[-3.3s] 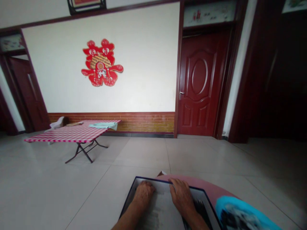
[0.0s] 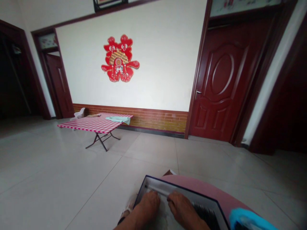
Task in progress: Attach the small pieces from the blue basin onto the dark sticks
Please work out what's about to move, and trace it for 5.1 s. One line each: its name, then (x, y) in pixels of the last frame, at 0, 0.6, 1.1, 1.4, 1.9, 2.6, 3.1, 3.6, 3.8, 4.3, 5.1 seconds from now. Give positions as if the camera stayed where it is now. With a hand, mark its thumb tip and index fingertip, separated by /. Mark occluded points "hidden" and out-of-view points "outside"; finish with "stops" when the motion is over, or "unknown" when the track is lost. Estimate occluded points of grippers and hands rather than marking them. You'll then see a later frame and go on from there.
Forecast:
clear pen barrel: hidden hidden (179, 203) (178, 197) (180, 206) (172, 192) (171, 187) (166, 184) (166, 183) (167, 185) (170, 188)
thin dark pen refill: hidden hidden hidden hidden hidden (187, 210) (185, 206) (180, 194) (177, 198) (175, 199) (180, 194)
left hand: (155, 206)/(157, 203) (156, 203)/(158, 202) (176, 209)/(179, 216) (180, 199)/(179, 205) (179, 209)/(175, 215) (175, 197)/(176, 197) (173, 189)/(173, 191) (168, 179)/(167, 182) (165, 176)/(164, 180) (166, 176)/(166, 180) (175, 187)/(172, 186)
right hand: (172, 202)/(168, 204) (175, 210)/(171, 211) (188, 193)/(183, 194) (197, 207)/(191, 208) (193, 215)/(190, 212) (193, 214)/(189, 211) (189, 207)/(187, 209) (180, 195)/(177, 191) (177, 200)/(174, 196) (177, 204)/(173, 200) (185, 191)/(182, 187)

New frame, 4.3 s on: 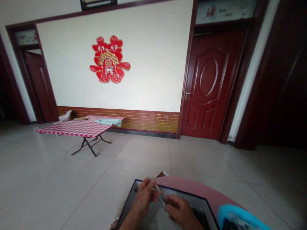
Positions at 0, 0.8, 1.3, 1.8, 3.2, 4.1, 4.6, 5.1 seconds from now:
clear pen barrel: (157, 188) (160, 191) (165, 192) (166, 192) (167, 191) (170, 191) (172, 190) (169, 192)
thin dark pen refill: (165, 203) (169, 196) (169, 194) (167, 192) hidden hidden hidden hidden
small translucent pen cap: hidden hidden hidden hidden hidden hidden (183, 184) (230, 214)
left hand: (155, 179)/(156, 183) (165, 190)/(162, 189) (164, 188)/(163, 190) (171, 201)/(171, 209) (167, 195)/(170, 191) (179, 192)/(181, 196) (173, 192)/(175, 190) (172, 193)/(173, 194)
right hand: (166, 207)/(163, 204) (175, 193)/(172, 188) (174, 192)/(172, 190) (179, 191)/(177, 191) (194, 188)/(191, 186) outside (186, 183)/(183, 179) (230, 215)/(226, 211)

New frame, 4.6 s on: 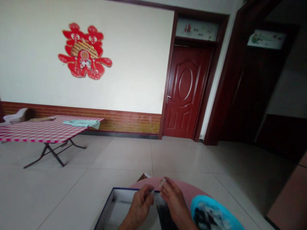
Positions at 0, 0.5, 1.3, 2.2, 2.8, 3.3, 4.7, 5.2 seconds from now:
clear pen barrel: (152, 192) (149, 194) (148, 197) (150, 190) (153, 194) (152, 195) (154, 197) hidden
small translucent pen cap: (162, 184) (201, 203) hidden hidden hidden hidden hidden hidden
small black pen piece: hidden hidden hidden (160, 184) (156, 192) (155, 194) (157, 197) hidden
left hand: (153, 193)/(155, 190) (152, 194)/(153, 195) (153, 197)/(152, 199) (150, 194)/(153, 186) (152, 197)/(158, 191) (152, 199)/(157, 197) (154, 201)/(156, 200) (154, 201)/(156, 199)
right hand: (165, 182)/(163, 178) (201, 204)/(198, 201) (201, 218)/(196, 218) (161, 186)/(160, 182) (159, 193)/(156, 188) (156, 195)/(153, 192) (159, 193)/(156, 199) unknown

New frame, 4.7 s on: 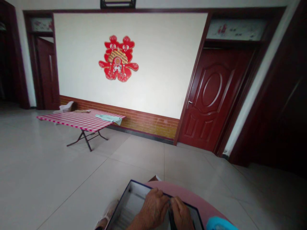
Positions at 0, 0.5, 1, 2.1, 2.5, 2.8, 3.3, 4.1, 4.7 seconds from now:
clear pen barrel: (167, 201) hidden hidden (168, 198) (163, 189) (160, 187) (159, 182) (152, 196) (145, 209)
small black pen piece: (170, 201) hidden hidden (170, 198) (172, 197) hidden hidden hidden (144, 210)
left hand: (167, 204)/(168, 204) (167, 204)/(169, 203) (168, 205)/(169, 205) (167, 202)/(171, 197) (163, 191)/(164, 197) (162, 184)/(164, 185) (160, 185)/(160, 182) (166, 201)/(167, 196) (170, 210)/(174, 205)

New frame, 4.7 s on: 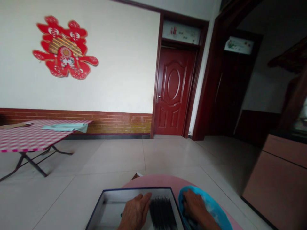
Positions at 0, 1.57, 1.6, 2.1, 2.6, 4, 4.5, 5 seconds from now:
clear pen barrel: (123, 214) (116, 211) (118, 210) (135, 207) (134, 209) (142, 192) (140, 194) (138, 196)
small black pen piece: (121, 215) (114, 212) (116, 212) (131, 228) outside hidden hidden hidden
small translucent pen cap: hidden hidden hidden hidden hidden (146, 187) (143, 189) (140, 194)
left hand: (147, 201)/(151, 195) (142, 194)/(146, 188) (142, 194)/(147, 189) (141, 186)/(142, 185) (143, 191)/(144, 189) (142, 194)/(147, 187) unknown
right hand: (188, 202)/(184, 201) (155, 182)/(154, 180) (158, 180)/(156, 179) (189, 202)/(186, 205) unknown

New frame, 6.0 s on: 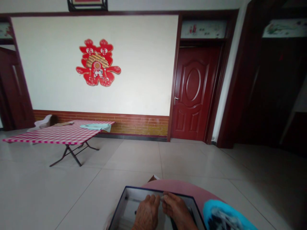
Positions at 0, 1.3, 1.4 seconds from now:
clear pen barrel: (149, 205) (161, 201) (161, 203)
left hand: (154, 206)/(159, 202) (159, 207)/(163, 197) (157, 210)/(162, 196)
right hand: (164, 196)/(162, 195) (169, 191)/(164, 190) (169, 192)/(165, 190)

